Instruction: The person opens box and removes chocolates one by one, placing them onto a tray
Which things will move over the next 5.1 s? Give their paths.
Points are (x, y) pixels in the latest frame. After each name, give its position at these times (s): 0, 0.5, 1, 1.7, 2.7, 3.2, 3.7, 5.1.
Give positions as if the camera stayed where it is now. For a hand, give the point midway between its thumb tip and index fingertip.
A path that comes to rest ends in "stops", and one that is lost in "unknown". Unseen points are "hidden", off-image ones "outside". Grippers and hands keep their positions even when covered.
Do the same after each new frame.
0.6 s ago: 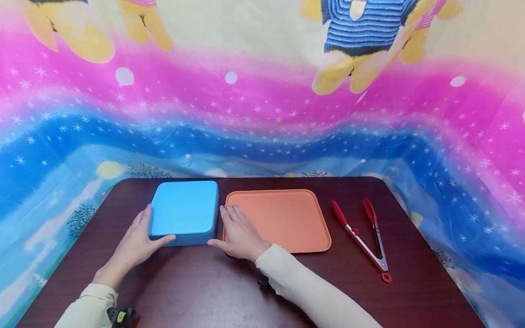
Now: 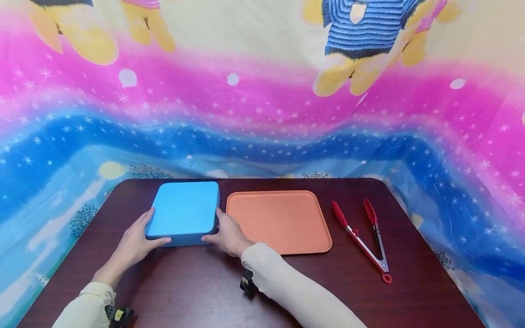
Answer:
blue box lid: (184, 208) (183, 208) (184, 208) (183, 206) (182, 202) (183, 197) (180, 195) (174, 234)
left hand: (162, 223) (162, 224) (162, 224) (161, 221) (161, 214) (161, 209) (151, 202) (141, 235)
right hand: (211, 221) (208, 222) (208, 220) (209, 216) (210, 210) (211, 204) (212, 203) (213, 241)

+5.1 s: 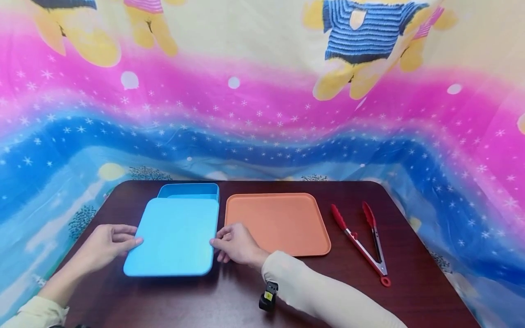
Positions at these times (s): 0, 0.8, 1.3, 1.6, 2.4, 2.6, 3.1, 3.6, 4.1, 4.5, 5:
blue box lid: (174, 236) (168, 281) stops
left hand: (140, 236) (128, 283) (132, 284) (133, 283) (134, 282) (134, 281) (137, 263) (137, 245) (137, 231) (142, 222) (147, 214)
right hand: (213, 243) (210, 290) (210, 287) (210, 284) (211, 282) (210, 282) (216, 276) (236, 265) (266, 252) (295, 241) (325, 234)

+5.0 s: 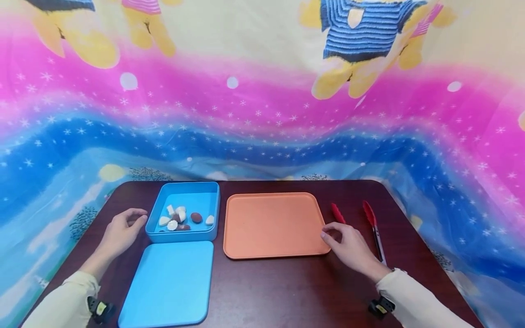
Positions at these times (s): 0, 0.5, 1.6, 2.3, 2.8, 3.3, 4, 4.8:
red and steel tongs: (372, 237) (372, 237) (364, 238) (366, 235) (366, 229) (365, 223) (339, 216) (305, 213)
right hand: (325, 234) (342, 232) (374, 238) (374, 237) (373, 238) (371, 231) (347, 223) (317, 215)

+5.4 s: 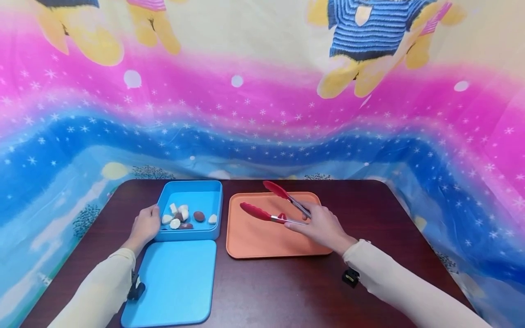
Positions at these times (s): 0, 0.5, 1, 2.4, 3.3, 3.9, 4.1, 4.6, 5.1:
red and steel tongs: (289, 212) (271, 213) (250, 212) (218, 216) (212, 218) (216, 214) (222, 211) (239, 206) (258, 205)
white chocolate piece: (185, 215) (185, 215) (185, 215) (185, 215) (184, 212) (187, 206) (192, 202) (206, 195) (228, 193)
right hand: (292, 217) (275, 216) (254, 217) (223, 224) (218, 225) (223, 220) (228, 220) (241, 211) (262, 209)

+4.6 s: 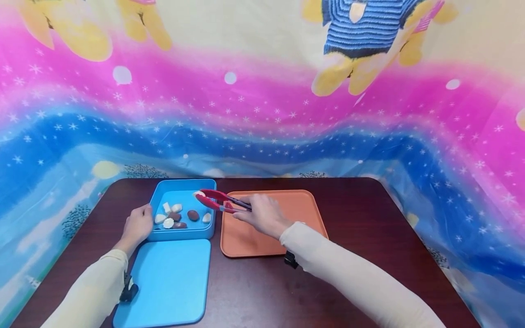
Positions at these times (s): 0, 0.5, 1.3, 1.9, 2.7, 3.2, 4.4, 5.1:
red and steel tongs: (233, 205) (253, 203) (274, 205) (275, 207) (273, 205) (269, 210) (218, 205) (206, 208)
white chocolate piece: (200, 194) (222, 192) (247, 196) (247, 198) (243, 199) stops
right hand: (235, 210) (257, 207) (281, 210) (282, 213) (278, 212) (274, 217) (225, 211) (210, 214)

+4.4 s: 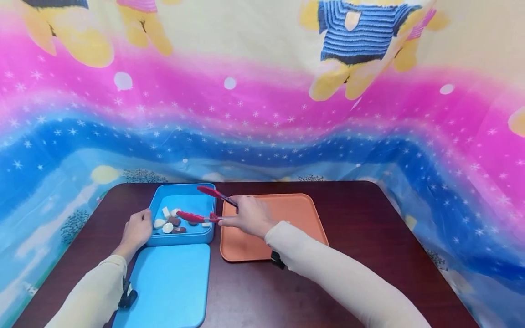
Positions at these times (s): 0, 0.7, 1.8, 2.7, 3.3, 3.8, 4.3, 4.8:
red and steel tongs: (218, 209) (206, 211) (206, 212) (213, 210) (226, 210) (249, 215) (270, 219) (277, 216)
white chocolate piece: (175, 212) (175, 212) (179, 207) (185, 201) (197, 198) (218, 200) (240, 212) (248, 210)
right hand: (224, 214) (209, 217) (210, 219) (220, 217) (232, 216) (257, 222) (276, 225) (283, 222)

